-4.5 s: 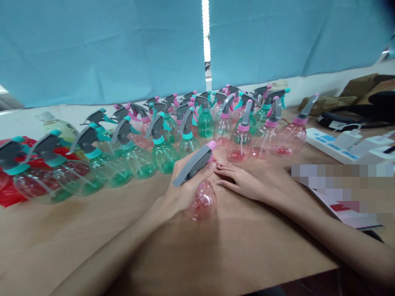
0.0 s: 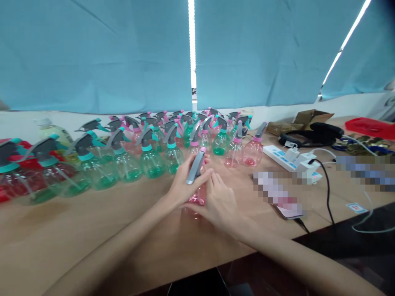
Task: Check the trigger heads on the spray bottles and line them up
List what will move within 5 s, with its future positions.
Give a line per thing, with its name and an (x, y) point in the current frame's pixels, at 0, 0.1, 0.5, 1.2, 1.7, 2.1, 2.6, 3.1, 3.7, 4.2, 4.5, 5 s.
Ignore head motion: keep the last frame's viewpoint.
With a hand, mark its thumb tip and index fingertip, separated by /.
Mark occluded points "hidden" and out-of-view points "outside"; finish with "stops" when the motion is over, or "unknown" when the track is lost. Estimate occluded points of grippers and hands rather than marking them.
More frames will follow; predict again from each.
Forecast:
pink spray bottle with grey trigger: (197, 183) (192, 184) (172, 188) (174, 186) stops
left hand: (212, 170)/(209, 160) (202, 171)/(202, 161) (177, 173)/(182, 165) (180, 173)/(182, 173) stops
right hand: (183, 201)/(197, 173) (174, 206)/(190, 174) (186, 203)/(187, 179) (192, 211)/(190, 183) (193, 213)/(190, 184) (194, 203)/(191, 184) stops

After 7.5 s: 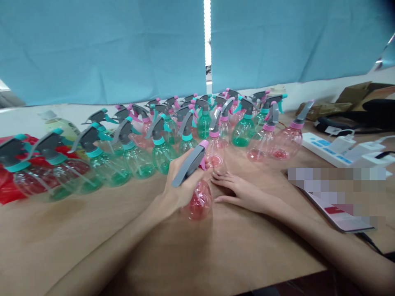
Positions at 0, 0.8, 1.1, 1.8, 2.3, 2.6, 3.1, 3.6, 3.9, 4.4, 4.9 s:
pink spray bottle with grey trigger: (197, 188) (198, 189) (198, 187) (197, 187) (198, 189) (198, 189) (198, 189) (199, 188) (216, 185) (260, 167) (242, 146)
left hand: (202, 169)/(202, 171) (203, 169)/(202, 171) (201, 171)/(198, 172) (204, 170)/(199, 172) (204, 171)/(199, 174) (205, 172)/(203, 173) (202, 170)/(203, 169) (205, 169)/(207, 164) (224, 166)/(228, 160) (275, 163)/(264, 140) (226, 183)/(225, 174)

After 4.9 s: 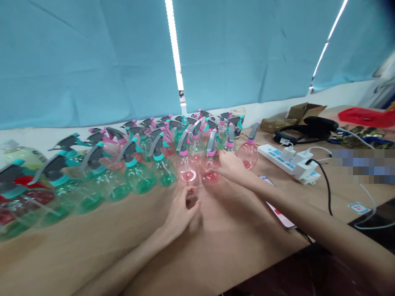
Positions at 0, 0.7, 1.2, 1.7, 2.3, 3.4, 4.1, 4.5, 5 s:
pink spray bottle with grey trigger: (230, 149) (230, 149) (228, 153) (235, 177) (185, 209) (163, 213) (164, 212) stops
left hand: (197, 199)/(197, 191) (204, 193)/(203, 187) (218, 193)/(219, 188) (224, 188)/(218, 176) (197, 196)/(194, 181) (167, 193)/(169, 192) (168, 193)/(171, 189) (169, 193)/(164, 195) (171, 192)/(168, 193)
right hand: (209, 169)/(215, 158) (222, 162)/(226, 155) (222, 152)/(230, 143) (227, 181)/(234, 170) (171, 240)/(177, 203) (187, 233)/(181, 197) (187, 209)/(182, 199) stops

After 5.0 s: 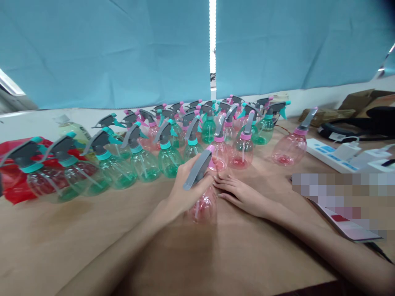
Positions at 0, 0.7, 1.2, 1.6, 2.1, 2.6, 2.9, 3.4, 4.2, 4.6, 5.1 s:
left hand: (211, 175)/(209, 176) (208, 176)/(211, 177) (209, 175)/(211, 174) (209, 174)/(211, 174) (209, 174)/(209, 176) (209, 174)/(216, 165) (208, 175)/(214, 171) (207, 176)/(211, 177) (208, 177)/(210, 174) (208, 176)/(213, 172) (210, 178)/(220, 168)
right hand: (220, 195)/(211, 186) (219, 196)/(211, 186) (219, 196)/(210, 187) (218, 214)/(211, 183) (218, 221)/(211, 185) stops

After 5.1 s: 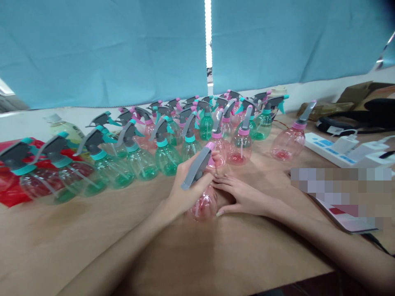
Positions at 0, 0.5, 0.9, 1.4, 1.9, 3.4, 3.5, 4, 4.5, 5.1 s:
pink spray bottle with grey trigger: (202, 190) (202, 191) (202, 191) (202, 191) (203, 190) (203, 191) (203, 191) (209, 191) (212, 193) (243, 194)
left hand: (208, 175)/(217, 165) (207, 175)/(215, 170) (206, 176)/(213, 175) (206, 174)/(207, 174) (207, 174)/(205, 177) (208, 172)/(211, 172) (209, 171)/(211, 169) (224, 174)/(211, 149) (215, 188)/(210, 183) (249, 189)/(246, 183)

